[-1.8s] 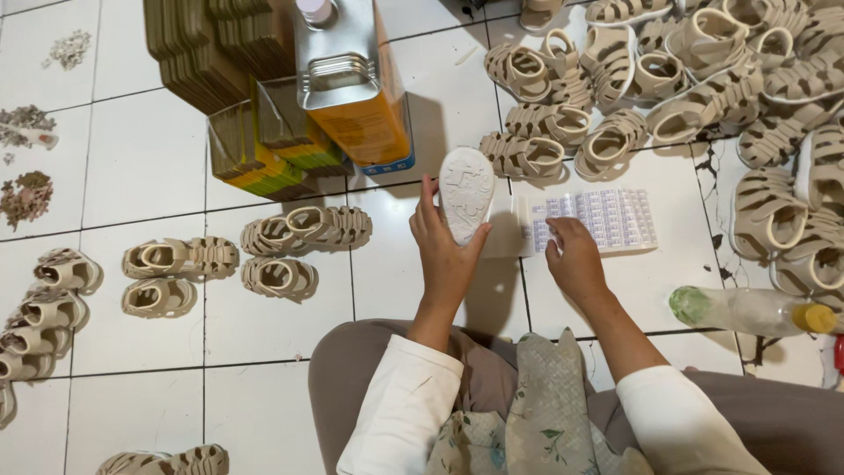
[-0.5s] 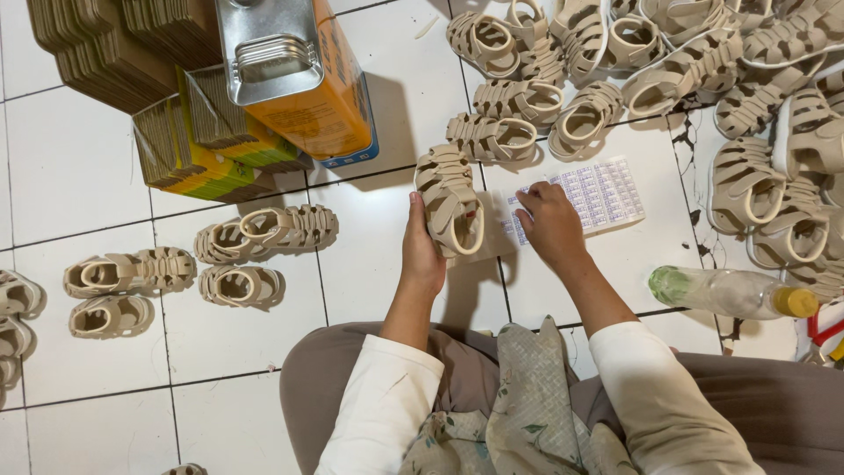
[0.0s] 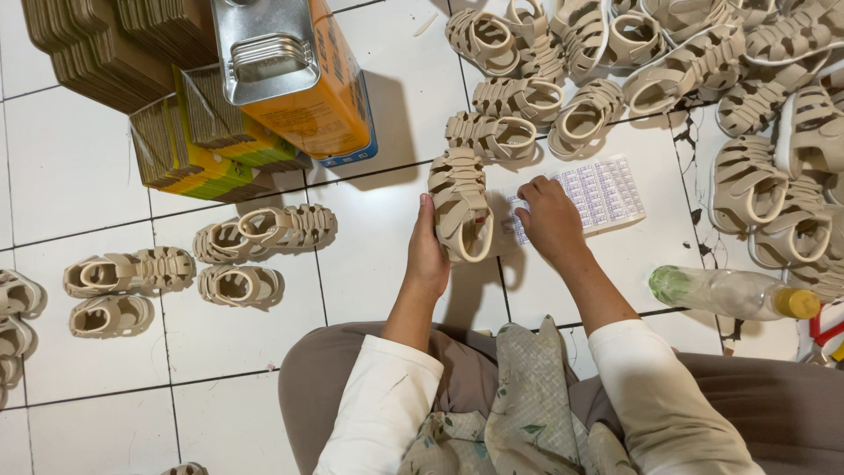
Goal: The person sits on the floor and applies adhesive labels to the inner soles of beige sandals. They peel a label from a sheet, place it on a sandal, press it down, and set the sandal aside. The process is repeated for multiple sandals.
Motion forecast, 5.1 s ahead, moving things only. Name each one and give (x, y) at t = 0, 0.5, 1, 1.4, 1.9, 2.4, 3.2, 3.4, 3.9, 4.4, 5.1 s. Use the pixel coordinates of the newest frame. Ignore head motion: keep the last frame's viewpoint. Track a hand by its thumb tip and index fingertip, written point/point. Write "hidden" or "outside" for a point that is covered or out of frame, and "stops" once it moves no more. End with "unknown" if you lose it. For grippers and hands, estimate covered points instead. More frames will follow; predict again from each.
beige sandal: (460, 203) (467, 204) (470, 210) (474, 214) (473, 214) (466, 213) (461, 209) (394, 247) (286, 273) (267, 265) (289, 271)
beige sandal: (491, 136) (491, 136) (491, 136) (491, 136) (491, 136) (491, 136) (491, 136) (491, 136) (491, 136) (491, 136) (499, 179)
left hand: (422, 198)/(453, 188) (431, 202)/(474, 187) (426, 202)/(477, 190) (430, 203)/(480, 192) (430, 204)/(480, 192) (423, 205)/(465, 193) (437, 188)/(448, 185) (384, 217)/(399, 207) (282, 278)/(240, 260) (278, 273)/(236, 262) (384, 227)/(369, 196)
right hand: (518, 214)/(521, 198) (521, 207)/(530, 186) (508, 226)/(493, 214) (504, 235)/(491, 215) (496, 235)/(484, 213) (500, 245)/(486, 234) (494, 235)/(488, 204) (435, 266)/(414, 250) (325, 270)/(318, 263) (309, 276)/(290, 262) (548, 169)/(533, 177)

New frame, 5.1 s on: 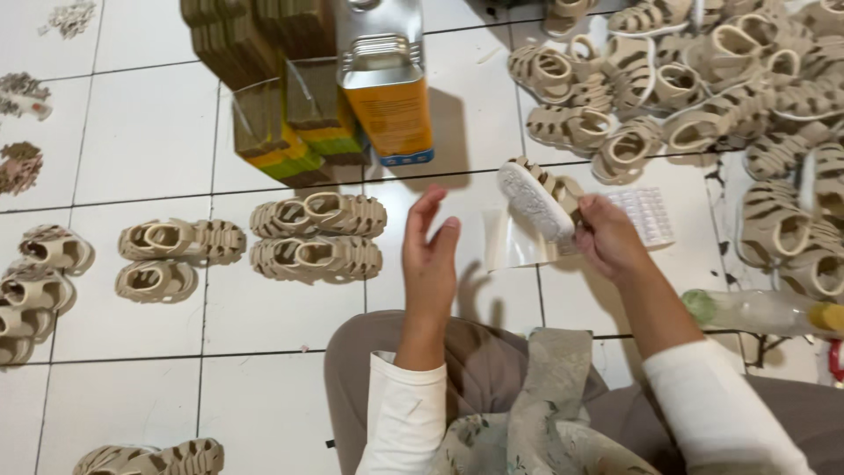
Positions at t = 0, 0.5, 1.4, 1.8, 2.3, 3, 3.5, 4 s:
beige sandal: (541, 199) (549, 203) (477, 203) (482, 207) (493, 213) (517, 225) (512, 228) (504, 226)
sheet of adhesive labels: (613, 222) (613, 222) (604, 241) (606, 243) (587, 219) stops
left hand: (450, 219)/(439, 190) (506, 231)/(510, 220) (438, 199)/(486, 187) (444, 201)/(494, 190) (456, 205)/(507, 196) (477, 214)/(524, 211) (476, 212)/(519, 210) (469, 214)/(512, 211)
right hand: (586, 195)/(570, 202) (598, 219)/(568, 204) (560, 247)/(561, 234) (558, 241)/(564, 237) (551, 227)/(576, 209) (552, 232)/(543, 223) (549, 250)/(531, 242) (535, 237)/(514, 232)

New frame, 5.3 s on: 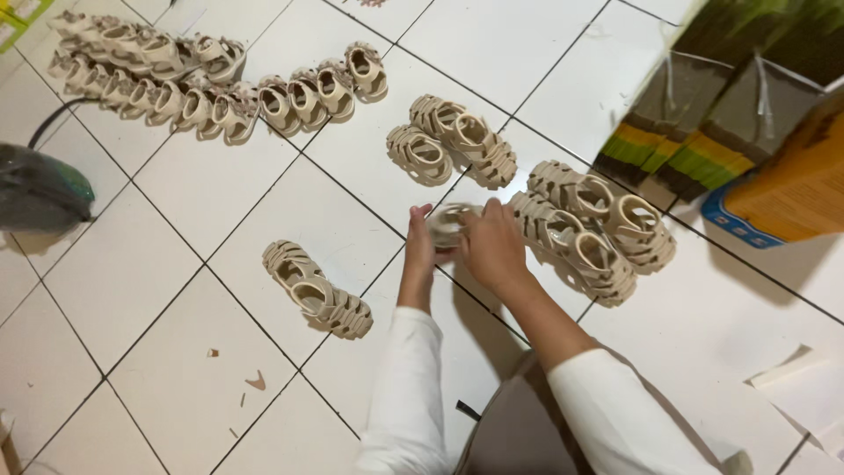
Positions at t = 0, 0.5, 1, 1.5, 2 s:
beige sandal: (454, 227) (461, 211) (462, 184) (455, 185) (444, 188)
left hand: (410, 207)/(431, 202) (434, 193)/(410, 159) (442, 200)/(419, 160) (435, 197)/(411, 164) (461, 244)/(431, 223)
right hand: (461, 240)/(458, 218) (470, 220)/(470, 211) (468, 197)/(462, 187) (472, 211)/(467, 178) (841, 421)/outside

